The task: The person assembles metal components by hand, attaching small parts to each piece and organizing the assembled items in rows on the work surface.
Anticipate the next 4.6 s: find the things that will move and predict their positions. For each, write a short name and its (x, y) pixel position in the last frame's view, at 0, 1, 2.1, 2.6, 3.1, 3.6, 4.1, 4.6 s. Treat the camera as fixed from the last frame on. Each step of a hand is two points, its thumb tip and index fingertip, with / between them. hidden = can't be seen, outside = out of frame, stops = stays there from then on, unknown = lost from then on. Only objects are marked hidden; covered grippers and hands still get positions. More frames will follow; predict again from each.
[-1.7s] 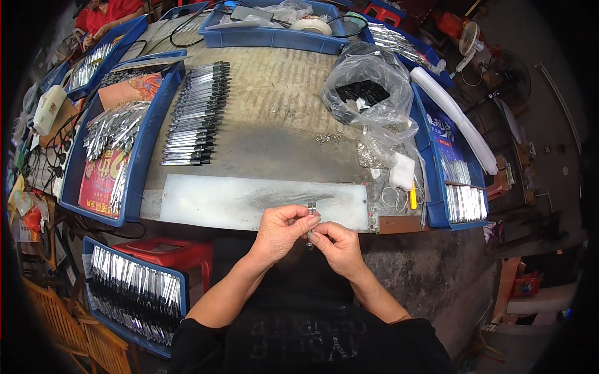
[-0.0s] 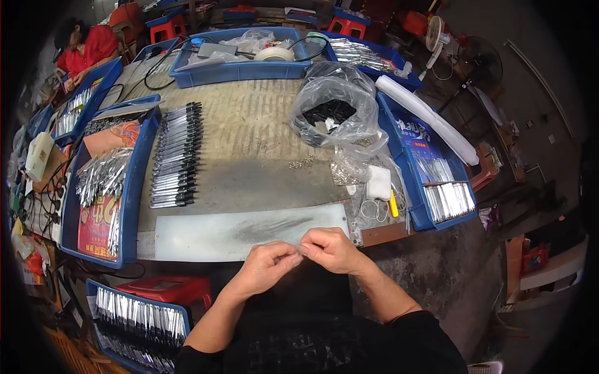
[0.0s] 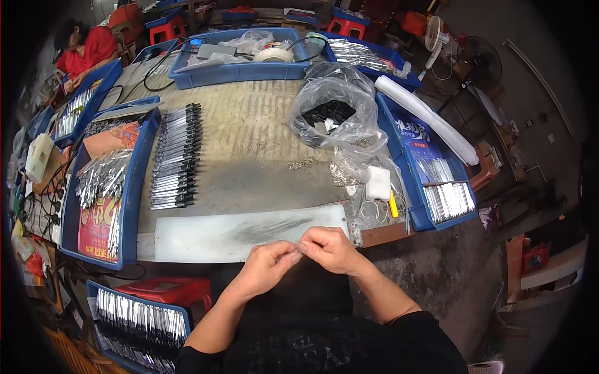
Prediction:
pair of clear pen barrels: (297, 248) (274, 224) (282, 240) (285, 251) (286, 258) (289, 264) (292, 272) (293, 261)
black rubber pen grips: hidden hidden (303, 234) (299, 248) (301, 255) (303, 263) (305, 271) (307, 259)
left hand: (299, 258)/(297, 252) (282, 224)/(277, 222) (289, 241)/(282, 235) (292, 251)/(288, 246) (293, 258)/(290, 251) (298, 266)/(291, 259) (299, 273)/(294, 266) (300, 261)/(295, 255)
right hand: (300, 248)/(305, 248) (320, 121)/(318, 114) (309, 231)/(301, 226) (304, 249)/(298, 240) (302, 261)/(299, 246) (306, 269)/(304, 254) (308, 277)/(306, 264) (308, 265)/(309, 252)

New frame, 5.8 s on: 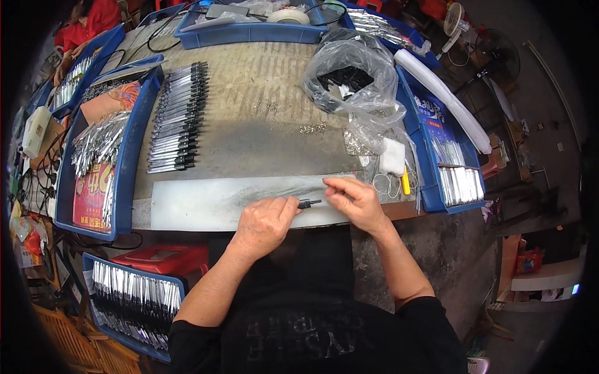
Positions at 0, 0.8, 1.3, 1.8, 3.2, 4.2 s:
black rubber pen grips: (304, 204) (297, 194) stops
left hand: (298, 210)/(292, 203) (290, 201)/(284, 196) stops
right hand: (328, 198)/(327, 182) (328, 128)/(329, 127) (331, 126)/(331, 127) (316, 165)/(316, 167) (306, 193)/(305, 188) (298, 191)/(300, 192)

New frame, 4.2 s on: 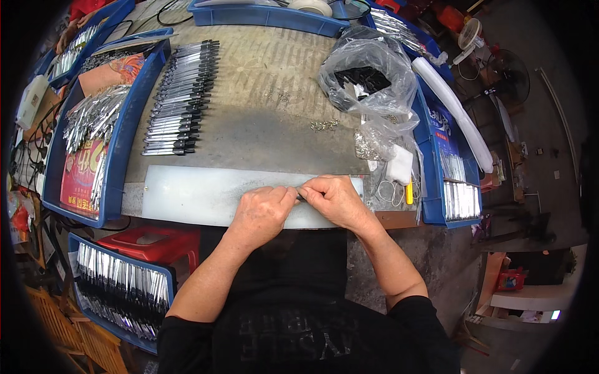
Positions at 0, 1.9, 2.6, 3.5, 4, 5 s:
right hand: (303, 190)/(304, 190) (337, 131)/(336, 131) (320, 187)/(320, 186) (313, 197)/(315, 195) (311, 193)/(315, 189) (306, 194)/(304, 193)

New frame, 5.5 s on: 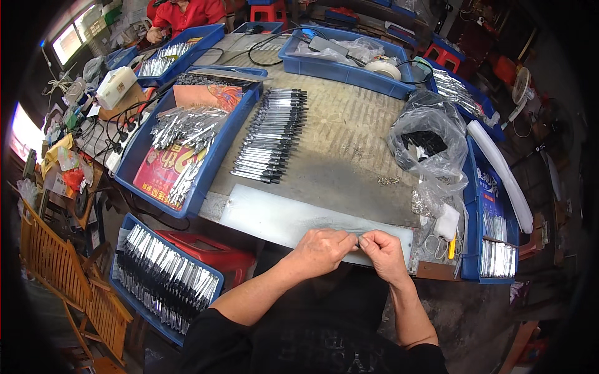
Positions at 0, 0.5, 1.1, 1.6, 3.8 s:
pair of clear pen barrels: (348, 242) (347, 240) (316, 217) (257, 154) hidden
black rubber pen grips: (358, 242) (357, 240) (328, 218) hidden hidden
left hand: (352, 245)/(349, 241) (350, 245)/(349, 238) (318, 223)/(318, 214) (271, 156)/(271, 148) (180, 172)/(179, 171)
right hand: (362, 239)/(360, 243) (362, 236)/(363, 239) (356, 239)/(358, 231) (360, 240)/(360, 230) (364, 240)/(362, 233)

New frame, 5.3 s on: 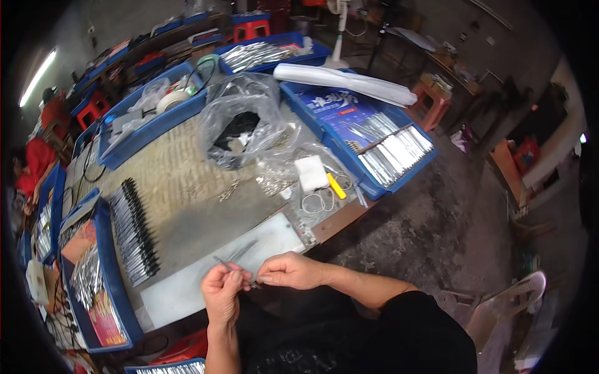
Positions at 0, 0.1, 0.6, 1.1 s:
clear and silver pen barrels: (234, 272) (224, 271) (218, 273) (218, 275)
left hand: (237, 270)/(237, 267) (229, 271)/(228, 267) (218, 268)/(216, 266) (220, 270)/(218, 270)
right hand: (265, 274)/(265, 278) (293, 229)/(289, 222) (371, 133)/(368, 132) (368, 138)/(364, 135)

